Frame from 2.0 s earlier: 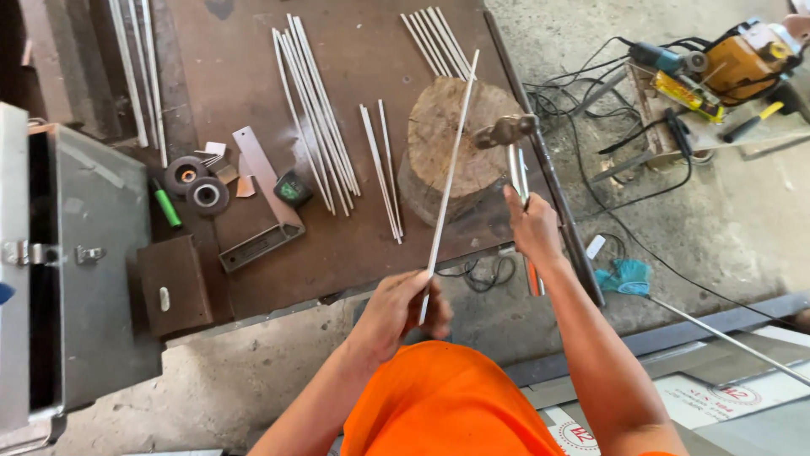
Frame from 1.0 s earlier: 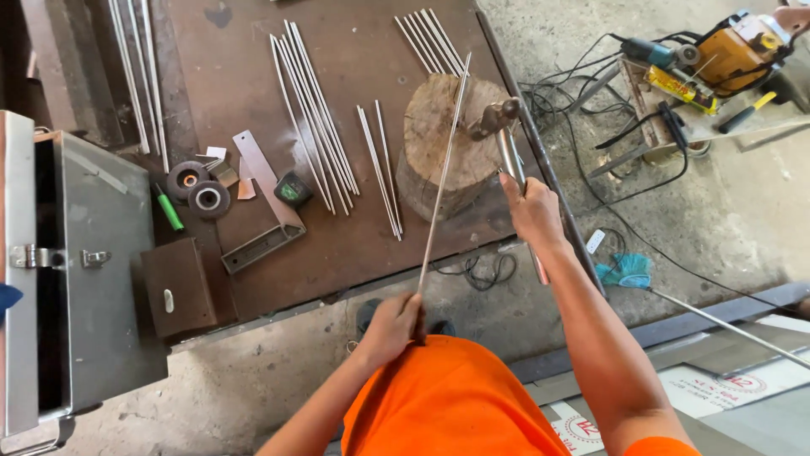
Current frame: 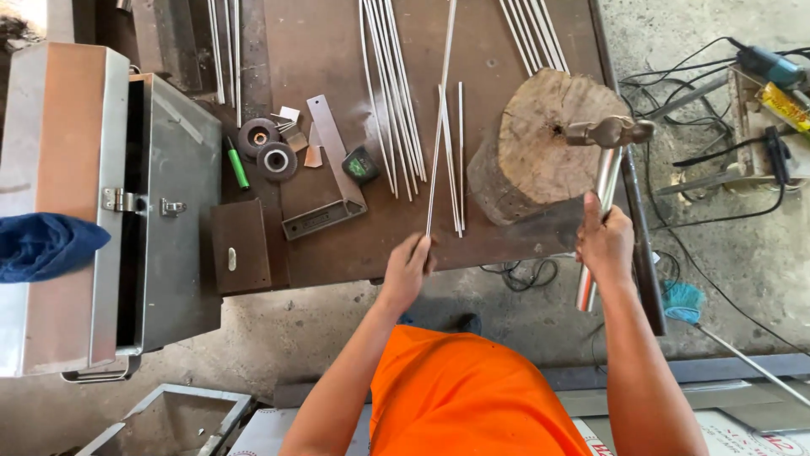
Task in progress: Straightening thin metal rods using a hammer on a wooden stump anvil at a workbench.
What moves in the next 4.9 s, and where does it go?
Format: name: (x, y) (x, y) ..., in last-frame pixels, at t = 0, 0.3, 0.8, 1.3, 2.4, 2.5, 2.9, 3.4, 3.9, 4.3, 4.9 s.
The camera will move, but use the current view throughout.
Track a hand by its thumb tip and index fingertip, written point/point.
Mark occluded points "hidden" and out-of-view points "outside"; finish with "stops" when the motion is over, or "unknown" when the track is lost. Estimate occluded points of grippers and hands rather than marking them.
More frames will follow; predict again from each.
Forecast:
ball-peen hammer with metal handle: (606, 190) (605, 189) (601, 188) (596, 191) (661, 171) (653, 171) (654, 159) (627, 177) (596, 172) (688, 138) (602, 156)
thin metal rod: (442, 114) (425, 118) (421, 132) stops
thin metal rod: (372, 95) (372, 95) (373, 81) (374, 94) (570, 134) (572, 134) (551, 155) (521, 192) (504, 207) (518, 193) (533, 164)
left hand: (428, 241)/(439, 248) (431, 193)/(430, 203) (395, 163)/(397, 168) (395, 172)/(392, 173) (498, 209)/(492, 235) (500, 209)/(493, 236) (477, 241)/(466, 263) (444, 279)/(437, 304) (432, 294)/(424, 319) (436, 288)/(429, 313) (462, 257)/(454, 283)
right hand: (590, 194)/(588, 222) (585, 193)/(586, 220) (580, 195)/(580, 221) (576, 196)/(578, 221) (631, 193)/(634, 221) (618, 191)/(626, 216) (618, 185)/(626, 209) (605, 190)/(617, 211) (600, 180)/(610, 196) (658, 141)/(666, 157) (596, 167)/(610, 182)

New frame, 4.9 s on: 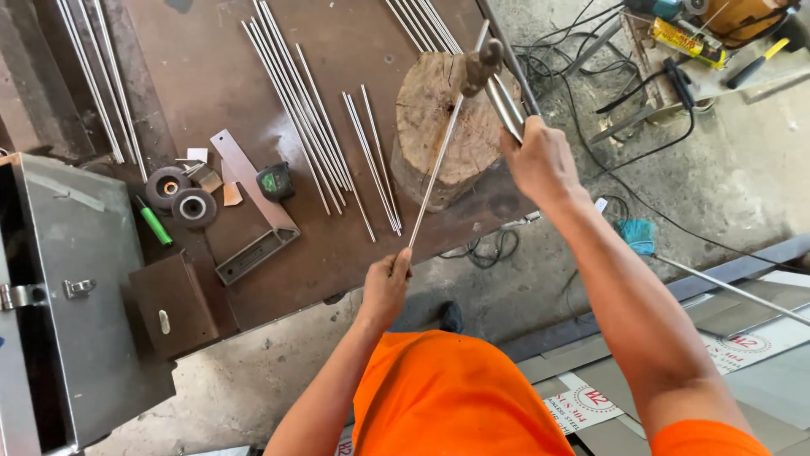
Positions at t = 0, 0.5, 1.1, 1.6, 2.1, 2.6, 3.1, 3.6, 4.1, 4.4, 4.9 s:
ball-peen hammer with metal handle: (510, 117) (534, 100) (512, 130) (488, 149) (504, 135) (506, 129) (526, 162) (522, 163) (512, 146) (549, 119) (515, 144)
thin metal rod: (445, 142) (454, 111) (461, 93) (461, 77) (457, 100) (455, 88) (471, 80) (472, 88) (468, 87) (468, 90) (467, 109)
left hand: (408, 252)/(409, 278) (423, 206)/(427, 232) (437, 164)/(440, 191) (442, 156)/(448, 180) (434, 183)/(437, 208) (435, 159)/(441, 185) (451, 140)/(464, 168) (466, 157)/(476, 185) (452, 162)/(454, 188) (450, 173)/(452, 200) (438, 222)/(439, 246)
right hand: (506, 129)/(525, 140) (516, 118)/(535, 133) (505, 140)/(524, 152) (489, 163)/(513, 170) (499, 152)/(521, 163) (496, 151)/(517, 161) (510, 171)/(524, 187) (508, 169)/(521, 181) (505, 156)/(521, 169) (523, 139)/(541, 152) (504, 160)/(523, 172)

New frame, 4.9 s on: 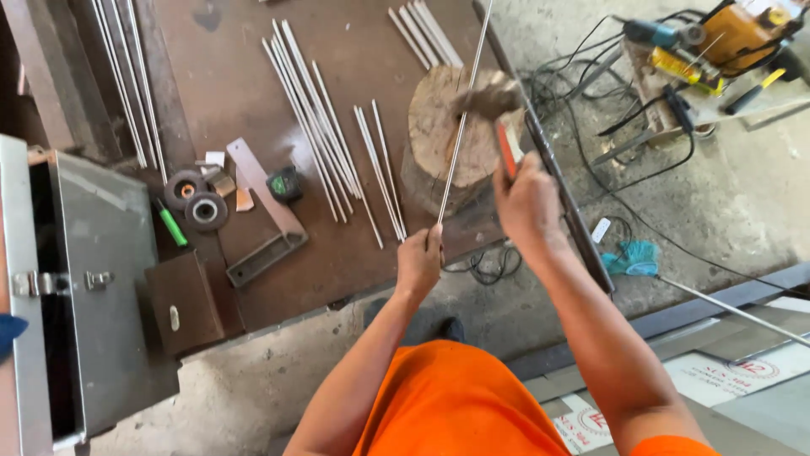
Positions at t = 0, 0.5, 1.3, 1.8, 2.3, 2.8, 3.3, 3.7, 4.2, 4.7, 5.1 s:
ball-peen hammer with metal handle: (508, 149) (487, 158) (526, 107) (496, 128) (523, 156) (523, 154) (521, 164) (520, 150) (523, 151) (534, 144) (566, 88)
thin metal rod: (463, 120) (461, 102) (452, 132) (441, 173) (474, 156) (466, 90) (490, 88) (489, 66) (474, 119) (453, 166) (448, 183)
left hand: (439, 225)/(441, 250) (443, 182)/(451, 202) (431, 236)/(437, 256) (418, 275)/(424, 295) (459, 173)/(498, 195) (446, 203)/(455, 221) (462, 136)/(451, 123) (472, 109)/(503, 65) (455, 167)/(447, 174) (414, 256)/(415, 270) (409, 281)/(406, 299)
right hand: (498, 164)/(516, 176) (487, 176)/(505, 181) (509, 133)/(525, 145) (497, 135)/(516, 138) (509, 164)/(525, 170) (512, 159)/(527, 167) (513, 170)/(528, 178) (515, 169)/(531, 174) (517, 170)/(534, 177) (526, 154)/(539, 159) (545, 105)/(557, 115)

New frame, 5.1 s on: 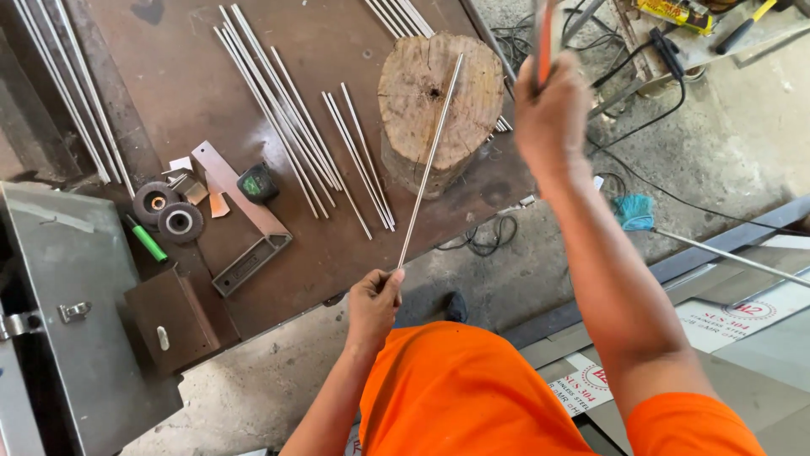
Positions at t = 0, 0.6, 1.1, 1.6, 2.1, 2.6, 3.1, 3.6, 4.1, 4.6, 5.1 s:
ball-peen hammer with metal handle: (544, 51) (502, 108) (499, 110) (502, 110) (502, 115) stops
thin metal rod: (429, 165) (442, 144) (454, 135) (441, 131) (452, 76) (353, 90) (324, 134) (339, 128) stops
thin metal rod: hidden hidden hidden hidden hidden hidden (276, 123) (286, 124) (264, 93) (252, 89) (285, 126)
left hand: (399, 271)/(397, 290) (432, 177)/(450, 186) (450, 141)/(461, 156) (430, 162)/(447, 169) (444, 84)/(463, 88) (381, 174)/(378, 180) (353, 175)/(350, 182) (323, 186)/(323, 191) (283, 127)/(291, 127) (267, 116)/(278, 113) (310, 199)/(310, 203)
right hand: (523, 72)/(537, 81) (492, 119)/(508, 123) (490, 123)/(507, 126) (490, 122)/(506, 127) (490, 125)/(504, 134) (492, 127)/(508, 134) (495, 127)/(510, 139) (490, 122)/(502, 133) stops

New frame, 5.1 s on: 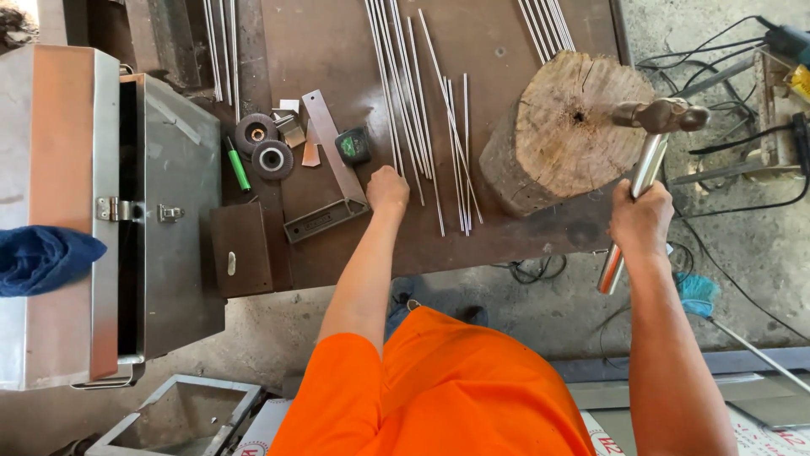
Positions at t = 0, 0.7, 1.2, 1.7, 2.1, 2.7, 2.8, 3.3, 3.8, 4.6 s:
ball-peen hammer with metal handle: (643, 177) (639, 179) (648, 179) (698, 188) (757, 138) (654, 156) (667, 148) (729, 139) (722, 152) (622, 217)
thin metal rod: (382, 95) (376, 92) (505, 139) (522, 168) (521, 167) (525, 166) (528, 161) (570, 137) (585, 125) (626, 156)
left hand: (397, 175)/(394, 178) (385, 169)/(393, 175) (441, 245)/(439, 263) (426, 235)/(411, 256) (422, 228)/(403, 249) (432, 223)/(411, 240) (436, 216)/(416, 235) (467, 194)/(447, 213) (508, 171)/(480, 191) (619, 166)/(631, 196)
right hand: (623, 178)/(627, 193) (621, 183)/(629, 197) (628, 184)/(634, 198) (674, 196)/(680, 206) (713, 148)/(718, 160) (656, 171)/(671, 178) (660, 166)/(673, 176) (696, 153)/(706, 166) (663, 174)/(675, 182) (602, 229)/(611, 238)

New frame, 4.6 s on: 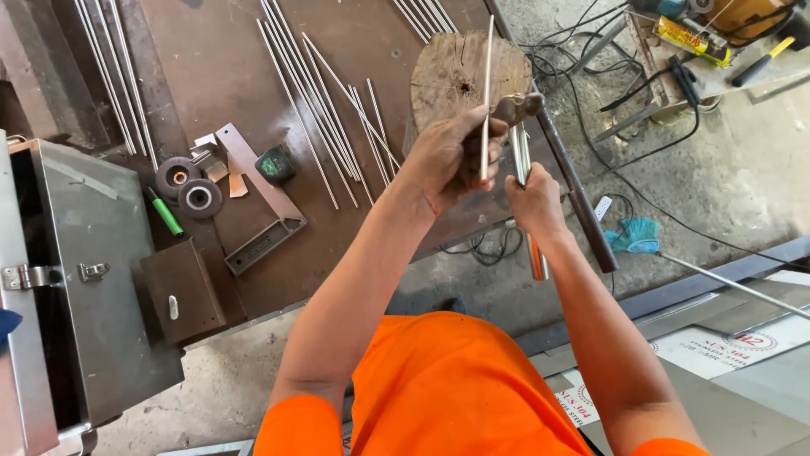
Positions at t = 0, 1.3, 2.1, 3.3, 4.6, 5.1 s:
ball-peen hammer with metal handle: (521, 162) (506, 134) (520, 112) (546, 179) (547, 135) (524, 83)
thin metal rod: (487, 99) (475, 81) (472, 81) (453, 156) (432, 183) (434, 180)
left hand: (480, 106)/(499, 129) (448, 144)/(450, 172) (447, 148)/(448, 175) (421, 198)/(421, 215) (424, 202)/(435, 205) (429, 182)/(438, 187)
right hand: (509, 178)/(520, 184) (507, 158)/(522, 154) (516, 135)/(528, 138) (548, 163)/(534, 193) (531, 136)/(538, 161) (511, 91)/(522, 107)

